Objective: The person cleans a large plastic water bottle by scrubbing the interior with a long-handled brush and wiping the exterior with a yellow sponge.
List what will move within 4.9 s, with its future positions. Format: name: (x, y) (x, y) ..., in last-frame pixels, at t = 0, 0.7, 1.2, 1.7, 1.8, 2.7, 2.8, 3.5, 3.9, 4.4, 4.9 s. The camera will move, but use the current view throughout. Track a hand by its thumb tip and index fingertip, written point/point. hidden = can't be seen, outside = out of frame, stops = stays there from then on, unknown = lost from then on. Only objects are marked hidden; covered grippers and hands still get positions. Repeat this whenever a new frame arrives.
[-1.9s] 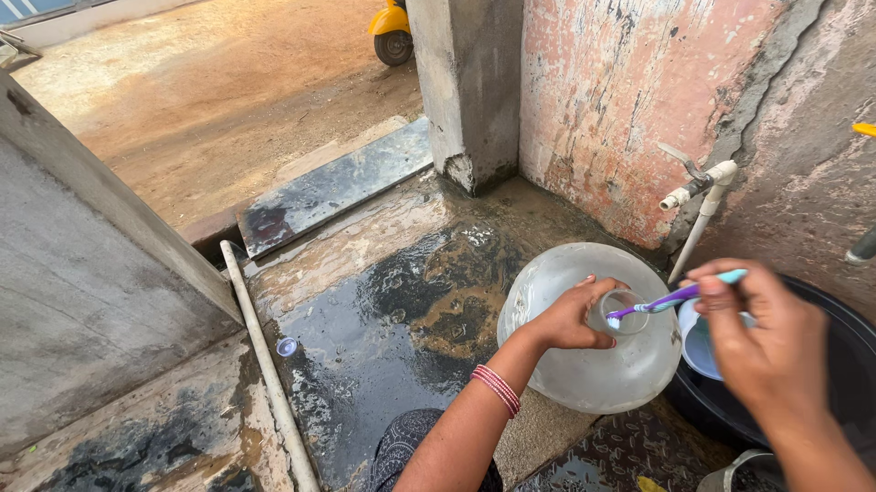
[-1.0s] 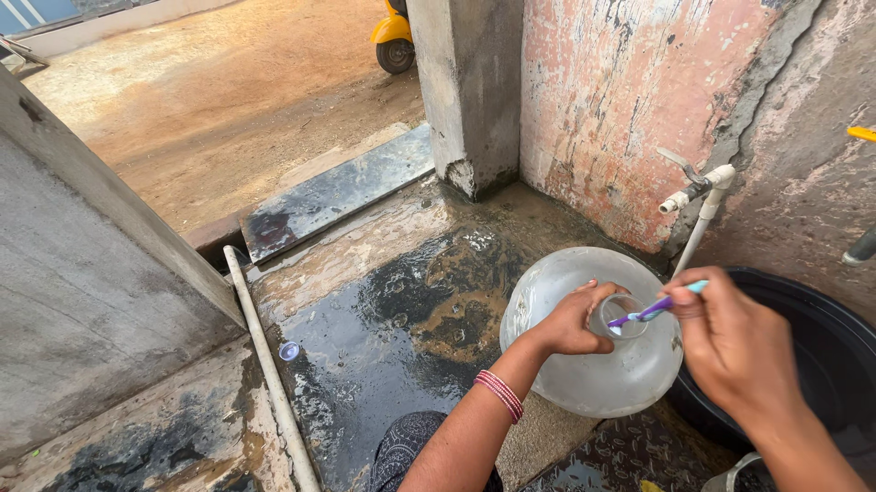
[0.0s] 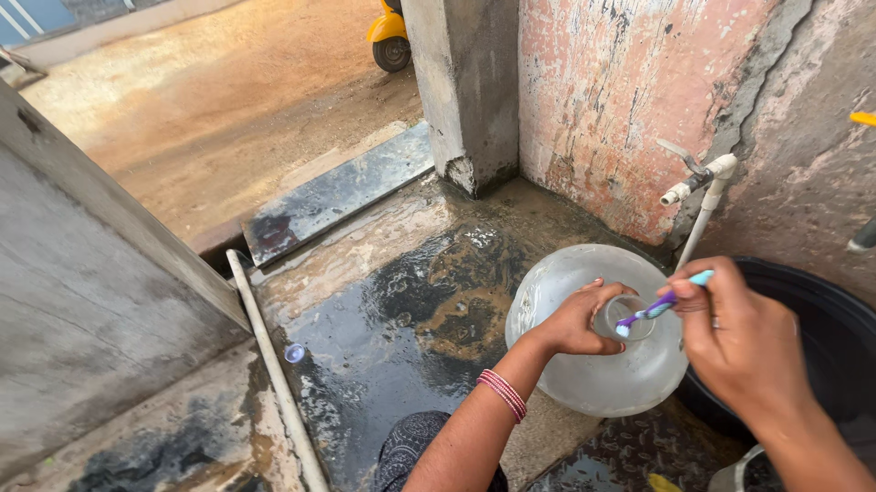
purple and teal toothbrush: (662, 302) (646, 305) (638, 306) (629, 305) (622, 304) (615, 297) (616, 301) (620, 305) (619, 303) (632, 304) (664, 308)
left hand: (622, 350)/(636, 299) (636, 338)/(628, 284) (626, 353)/(643, 298) (625, 347)/(635, 294) (623, 345)/(628, 290) (627, 331)/(620, 279) (619, 344)/(628, 280) (631, 354)/(631, 309) (629, 350)/(633, 302) stops
right hand: (671, 283)/(676, 282) (654, 294)/(659, 289) (646, 293)/(652, 288) (642, 297)/(640, 289) (626, 302)/(629, 289) (618, 302)/(621, 291) (615, 301)/(621, 294) (618, 295)/(623, 294) (631, 297)/(628, 290) (644, 293)/(640, 290) (673, 294)/(670, 295)

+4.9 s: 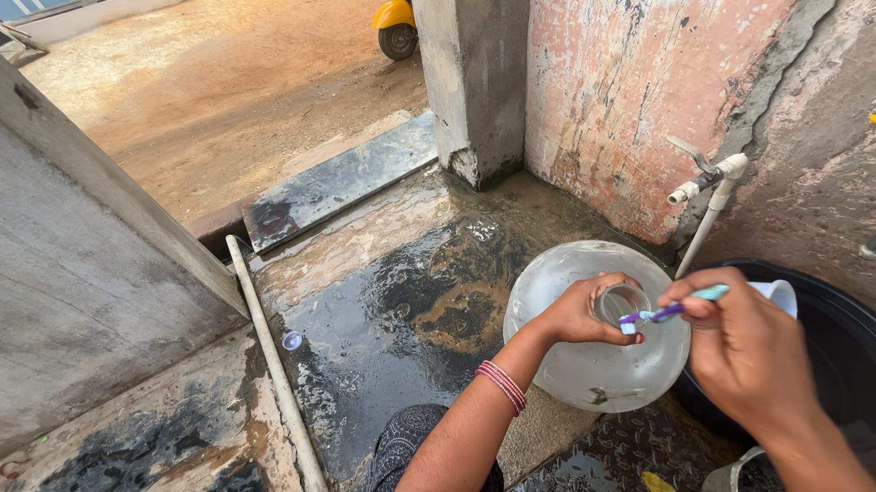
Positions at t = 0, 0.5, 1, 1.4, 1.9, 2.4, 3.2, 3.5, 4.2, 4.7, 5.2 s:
purple and teal toothbrush: (672, 309) (673, 304) (633, 300) (631, 302) (641, 301) (627, 306) (654, 308) (634, 306) (635, 303) (638, 305) (657, 309)
left hand: (637, 345)/(638, 302) (635, 347)/(640, 305) (642, 325)/(626, 278) (632, 350)/(642, 287) (642, 353)/(649, 304) (629, 348)/(638, 302) (629, 349)/(638, 304) (628, 347)/(634, 306) (639, 332)/(617, 274) (638, 356)/(644, 295) (645, 369)/(657, 314)
right hand: (682, 295)/(679, 295) (683, 290)/(678, 292) (631, 295)/(633, 291) (631, 297)/(630, 292) (649, 294)/(649, 285) (636, 308)/(632, 297) (676, 298)/(662, 290) (643, 304)/(637, 295) (634, 297)/(635, 290) (635, 301)/(637, 299) (673, 292)/(669, 293)

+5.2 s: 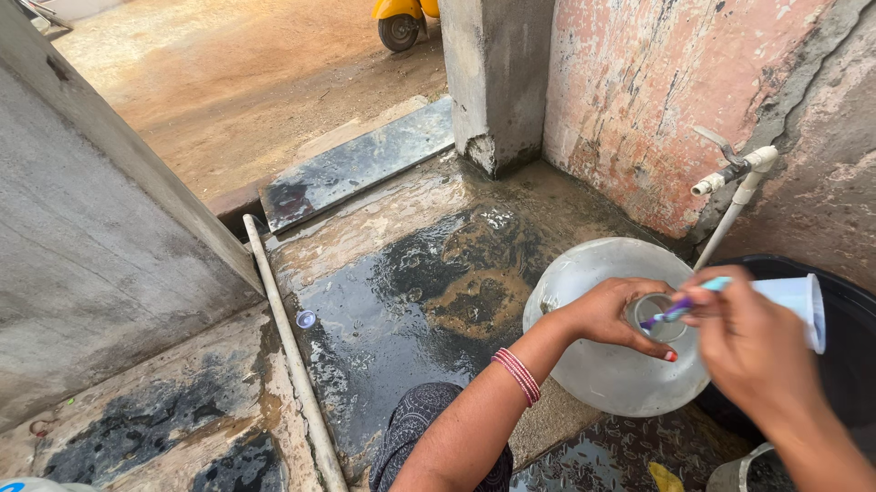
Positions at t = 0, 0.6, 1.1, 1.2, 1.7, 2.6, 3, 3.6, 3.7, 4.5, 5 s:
purple and teal toothbrush: (683, 303) (655, 302) (656, 301) (651, 302) (653, 307) (723, 310) (672, 299) (658, 294) (661, 293) (659, 304) (666, 311)
left hand: (665, 364)/(679, 309) (656, 352)/(664, 308) (653, 349)/(664, 307) (653, 348)/(665, 306) (653, 350)/(670, 303) (661, 351)/(675, 307) (662, 350)/(678, 306) (663, 326)/(661, 277) (660, 334)/(667, 284) (662, 358)/(668, 309) (664, 357)/(678, 308)
right hand: (702, 286)/(696, 287) (663, 293)/(661, 288) (666, 295)/(659, 292) (654, 294)/(653, 289) (655, 298)/(657, 294) (736, 291)/(726, 293) (675, 296)/(675, 293) (648, 300)/(663, 298) (651, 299)/(663, 296) (664, 297)/(662, 287) (668, 305)/(666, 300)

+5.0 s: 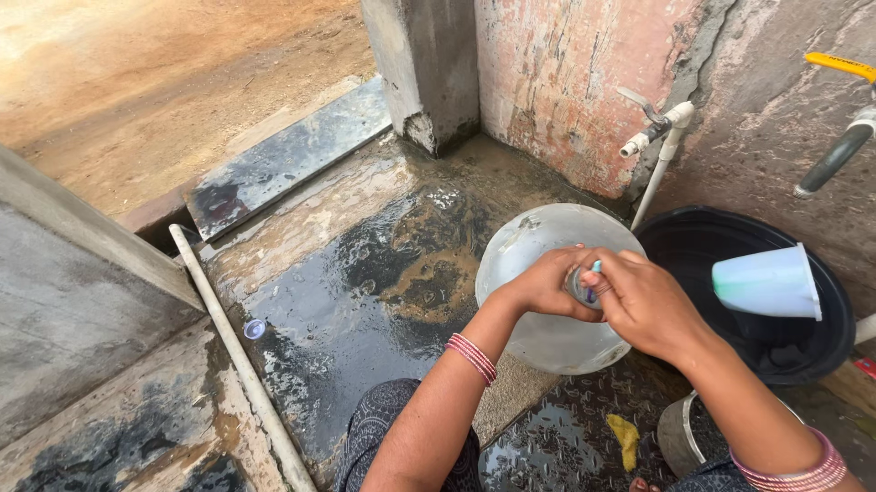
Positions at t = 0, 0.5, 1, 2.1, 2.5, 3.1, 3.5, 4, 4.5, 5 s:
large clear plastic water bottle: (561, 288) (573, 287) (577, 283) (568, 273) (562, 276) (573, 276) (575, 273) (580, 283) (579, 279) (575, 277)
purple and teal toothbrush: (594, 279) (610, 273) (616, 278) (628, 285) (614, 269) (640, 269) (611, 263) (625, 271) (643, 271) (726, 277)
left hand: (600, 322)/(609, 273) (608, 318)/(617, 267) (607, 317)/(614, 271) (617, 303)/(594, 252) (602, 310)/(610, 259) (611, 313)/(616, 263) (611, 310)/(599, 244) (592, 316)/(617, 263) stops
right hand: (595, 273)/(594, 268) (611, 275)/(606, 265) (626, 289)/(617, 279) (630, 287)/(627, 279) (614, 256)/(614, 254) (654, 254)/(650, 257) (618, 252)/(619, 252) (637, 252)/(634, 256) (664, 254)/(654, 257) (744, 262)/(726, 262)

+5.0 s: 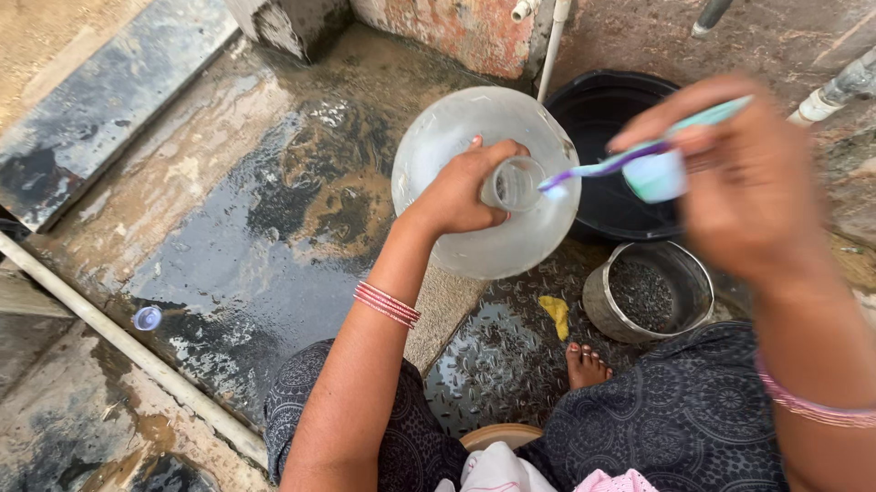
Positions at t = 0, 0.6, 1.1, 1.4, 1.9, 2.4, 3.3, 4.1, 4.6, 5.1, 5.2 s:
large clear plastic water bottle: (486, 182) (432, 170) (420, 167) (419, 174) (406, 203) (402, 227) (392, 246) (388, 242) (386, 233) (369, 230) (368, 228)
purple and teal toothbrush: (643, 150) (628, 241) (623, 272) stops
yellow sponge: (554, 314) (554, 314) (546, 299) (533, 286) (467, 195) (416, 144) (409, 219) (418, 219) (443, 173) (434, 185) (442, 185)
left hand: (506, 217)/(525, 160) (470, 168)/(449, 117) (445, 147)/(421, 99) (437, 136)/(411, 92) (426, 136)/(401, 108) (410, 181)/(393, 148) (365, 188)/(353, 159) (352, 176)/(337, 149) (344, 160)/(328, 141) (303, 176)/(291, 152) (292, 175)/(281, 153)
right hand: (673, 131)/(652, 136) (598, 263)/(610, 237) (556, 305)/(562, 298) (541, 278)/(540, 275) (472, 227)/(474, 202) (425, 140)/(421, 110) (412, 225)/(397, 185) (420, 232)/(437, 187) (452, 177)/(459, 149) (452, 181)/(442, 161) (459, 183)/(446, 176)

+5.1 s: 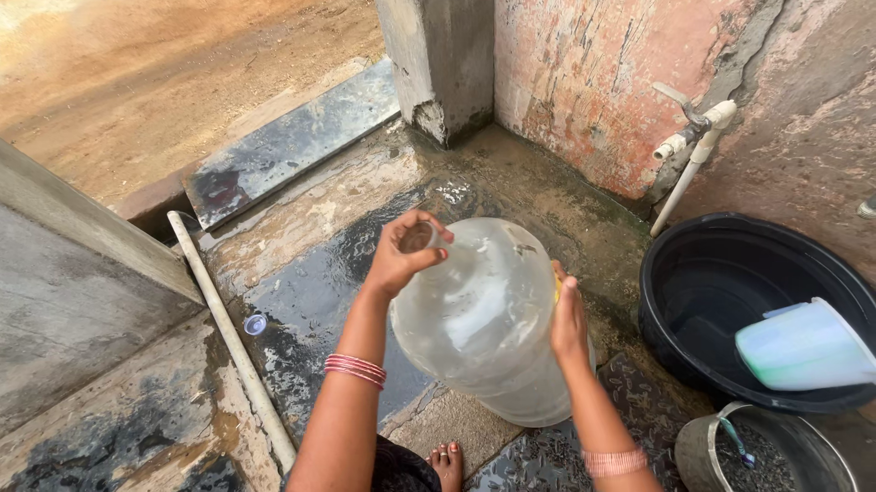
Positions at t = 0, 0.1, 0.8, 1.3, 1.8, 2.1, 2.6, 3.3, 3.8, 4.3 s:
large clear plastic water bottle: (487, 317) (485, 314) (497, 303) (514, 311) (523, 313) (525, 315) (521, 327) (522, 338) (522, 344) (529, 347)
yellow sponge: (557, 290) (559, 289) (581, 310) (626, 377) (563, 331) (638, 394) (644, 348) (514, 361) (521, 352) (485, 297)
left hand: (444, 253)/(440, 231) (434, 250)/(431, 229) (419, 251)/(421, 226) (424, 239)/(426, 224) (431, 235)/(431, 227) (424, 233)/(425, 227) (424, 236)/(397, 231) (430, 239)/(412, 235) (436, 235)/(417, 227) (454, 233)/(445, 231)
right hand: (576, 291)/(565, 267) (577, 291)/(562, 278) (590, 315)/(580, 305) (631, 362)/(610, 359) (579, 349)/(590, 316) (643, 382)/(631, 374) (646, 354)/(647, 344) (516, 370)/(542, 329) (526, 357)/(547, 318) (474, 340)/(480, 295)

